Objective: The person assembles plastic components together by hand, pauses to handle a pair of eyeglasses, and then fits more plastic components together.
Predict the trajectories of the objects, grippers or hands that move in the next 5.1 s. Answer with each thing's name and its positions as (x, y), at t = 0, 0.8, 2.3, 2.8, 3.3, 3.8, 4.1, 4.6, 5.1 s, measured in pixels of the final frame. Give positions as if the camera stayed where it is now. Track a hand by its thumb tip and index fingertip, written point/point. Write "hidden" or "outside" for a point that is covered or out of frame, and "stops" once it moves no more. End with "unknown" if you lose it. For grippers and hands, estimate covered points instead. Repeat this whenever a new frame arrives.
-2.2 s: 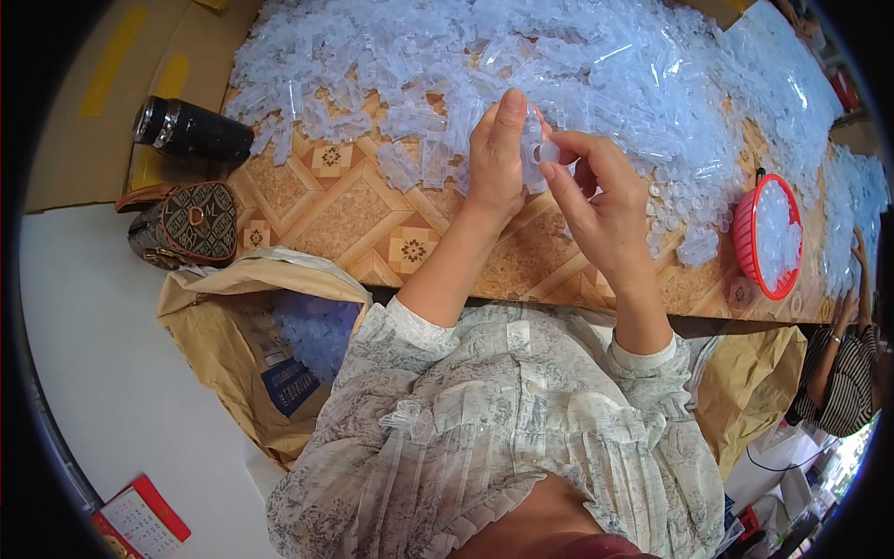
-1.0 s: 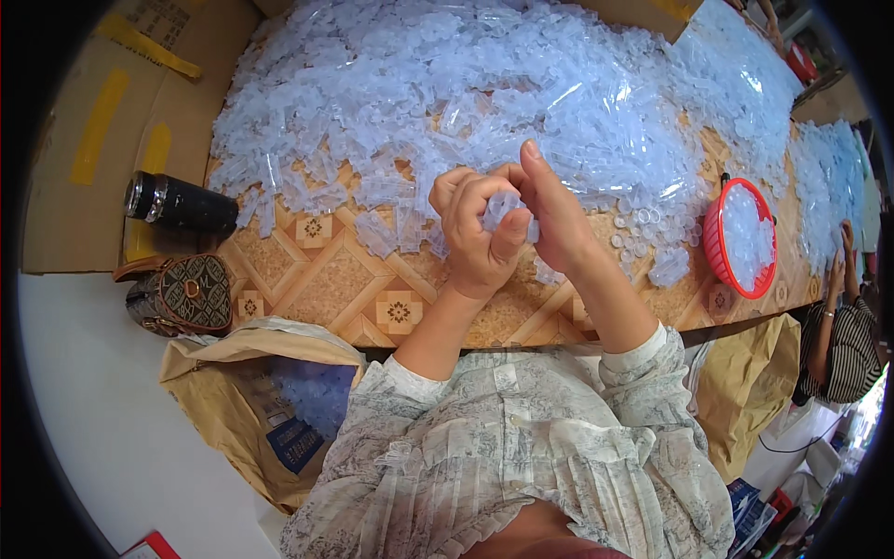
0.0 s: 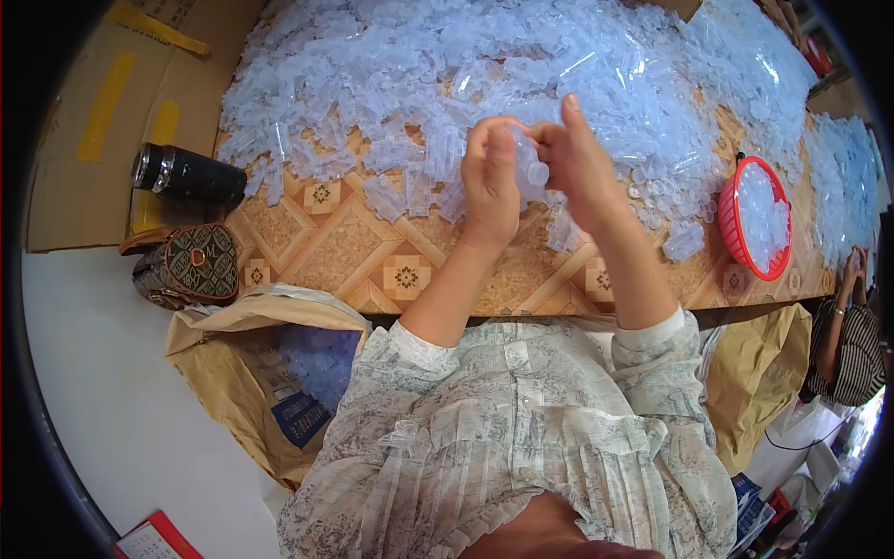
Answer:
clear plastic assembly: (528, 168) (557, 237) (536, 235) stops
left hand: (510, 135)/(523, 140) (573, 252)/(560, 216) (493, 153)/(502, 130) (480, 125)/(478, 103) (486, 128)/(502, 110) (489, 131)/(509, 117) (472, 125)/(492, 111) (466, 122)/(485, 111) (462, 117)/(487, 107)
right hand: (567, 98)/(517, 140) (557, 147)/(551, 117) (514, 154)/(517, 133) (555, 162)/(563, 134) (603, 151)/(640, 112) (555, 176)/(552, 110) (625, 101)/(617, 52) (531, 80)/(530, 58) (570, 125)/(550, 103)

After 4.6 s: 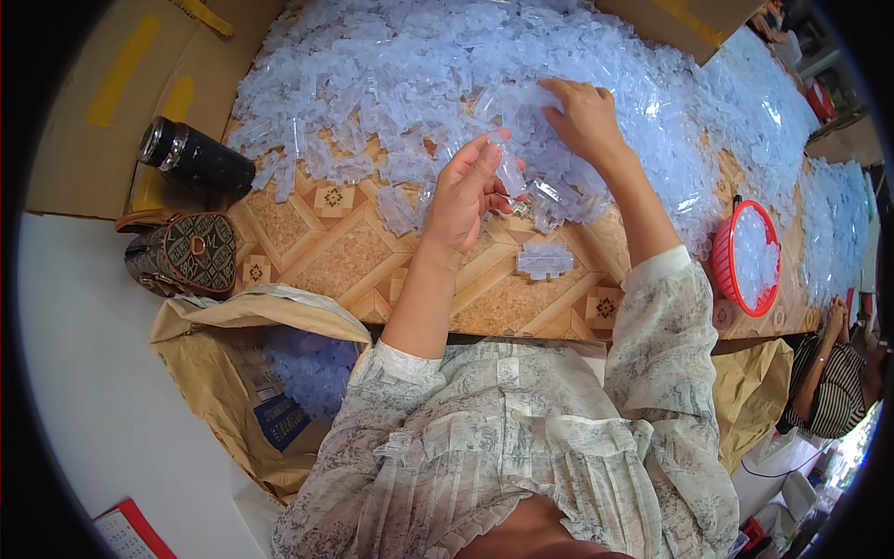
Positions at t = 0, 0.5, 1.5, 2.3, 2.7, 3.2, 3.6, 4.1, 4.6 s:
clear plastic assembly: (507, 166) (508, 163) (497, 164) (492, 161) (518, 170) (521, 167) (530, 166) stops
clear plastic half shell: hidden (556, 151) (547, 183) (542, 172) (543, 179) (529, 173) stops
left hand: (490, 146)/(505, 136) (486, 140)/(508, 132) (471, 138)/(495, 132) (467, 142)/(504, 140) (493, 150)/(516, 135) (496, 151)/(512, 133) (515, 166)/(520, 132) (511, 164)/(517, 136) (512, 158)/(519, 135)
right hand: (548, 110)/(549, 87) (585, 159)/(569, 136) (565, 191)/(564, 175) (563, 178)/(562, 169) (558, 174)/(544, 175) (540, 184)/(541, 162) (531, 197)/(547, 148) (522, 205)/(539, 150) (524, 199)/(546, 145)

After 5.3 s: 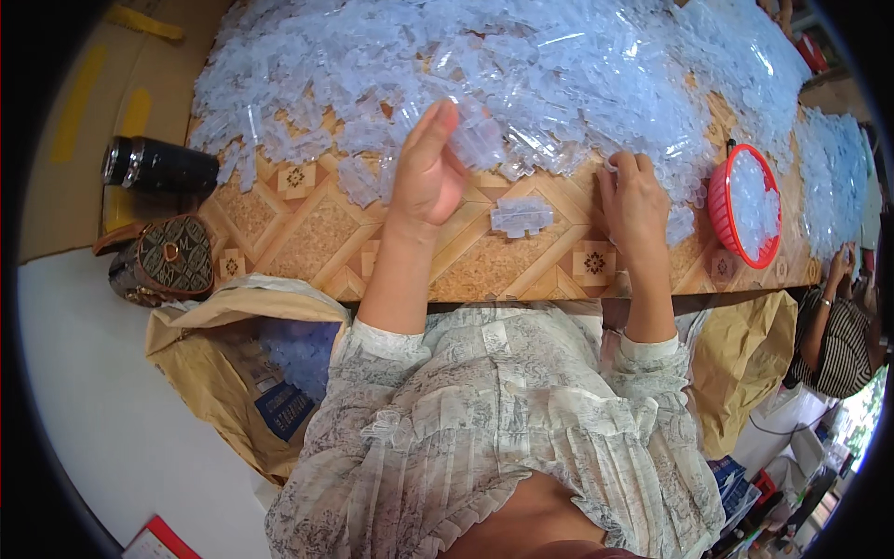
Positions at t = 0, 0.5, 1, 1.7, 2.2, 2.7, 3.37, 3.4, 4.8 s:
clear plastic assembly: (475, 137) (459, 143) (454, 149) (484, 151) (485, 170) (497, 163) hidden hidden (533, 248)
left hand: (441, 107)/(464, 101) (424, 95)/(475, 109) (430, 98)/(470, 122) (528, 156)/(503, 130) (514, 162)/(498, 148) (489, 123)/(486, 126) (585, 248)/(576, 204) (588, 250)/(580, 206) (499, 121)/(491, 87)
right hand: (608, 171)/(615, 166) (609, 157)/(612, 158) (491, 148)/(480, 133) (531, 104)/(488, 126) (512, 108)/(485, 147) (516, 92)/(461, 128) (607, 152)/(609, 145) (606, 150)/(608, 143) (536, 122)/(563, 111)

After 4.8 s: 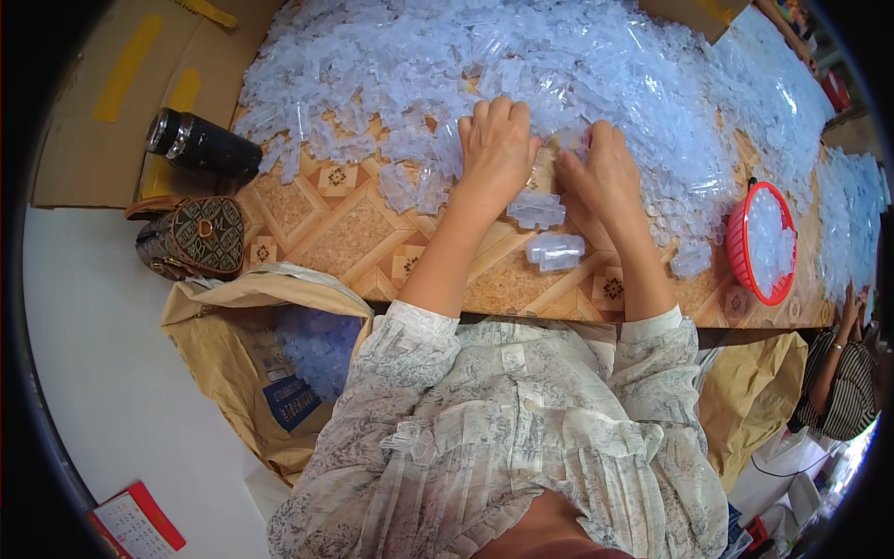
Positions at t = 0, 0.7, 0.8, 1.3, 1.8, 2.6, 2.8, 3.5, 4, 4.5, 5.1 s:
clear plastic half shell: hidden (614, 134) (606, 131) (573, 126) (543, 129) (602, 133) (606, 132) (600, 131) (606, 125) (593, 130) (569, 137)
clear plastic piece: hidden hidden hidden hidden hidden hidden hidden hidden hidden (531, 87) (526, 117)
left hand: (532, 144)/(527, 110) (532, 135)/(537, 111) (538, 138)/(546, 116) (517, 142)/(544, 94) (519, 108)/(533, 112) (508, 110)/(480, 77) (502, 104)/(491, 76) (513, 112)/(497, 73) (520, 96)/(498, 65) (531, 105)/(517, 80) (494, 114)/(519, 109)
right hand: (566, 148)/(592, 139) (614, 125)/(614, 117) (613, 119)/(611, 112) (574, 125)/(566, 114) (560, 137)/(554, 113) (620, 121)/(600, 110) (625, 121)/(603, 113) (630, 116)/(594, 111) (636, 121)/(601, 108) (610, 127)/(596, 109) (587, 137)/(567, 118)

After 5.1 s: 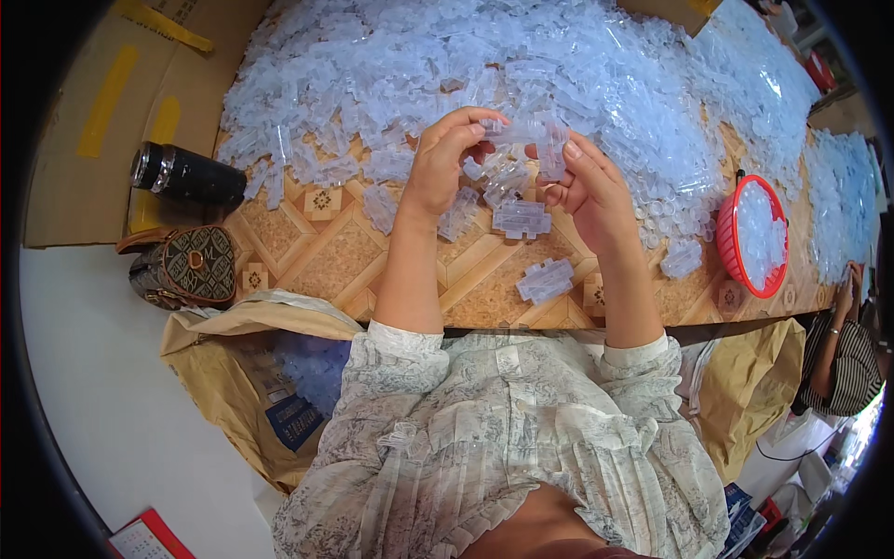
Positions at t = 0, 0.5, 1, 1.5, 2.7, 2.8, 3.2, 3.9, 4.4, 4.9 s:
clear plastic half shell: (550, 148) (527, 147) (529, 148) (577, 108) hidden hidden hidden hidden hidden hidden
clear plastic piece: (506, 131) (488, 133) (499, 127) hidden hidden hidden hidden hidden hidden hidden
wire-rimmed eyeglasses with red tips: hidden hidden hidden hidden hidden hidden (562, 534) (342, 386) (453, 362) (567, 325)
left hand: (473, 130)/(499, 123) (478, 118)/(481, 112) (489, 136)/(488, 112) (426, 105)/(406, 73) outside outside unknown
right hand: (568, 148)/(548, 128) (543, 166)/(536, 141) (539, 164)/(543, 142) (586, 101)/(575, 93) (686, 492)/(721, 474) (656, 470)/(696, 451) (584, 429)/(626, 422) (474, 413)/(475, 404) (516, 358)/(517, 341) (641, 315)/(644, 303)

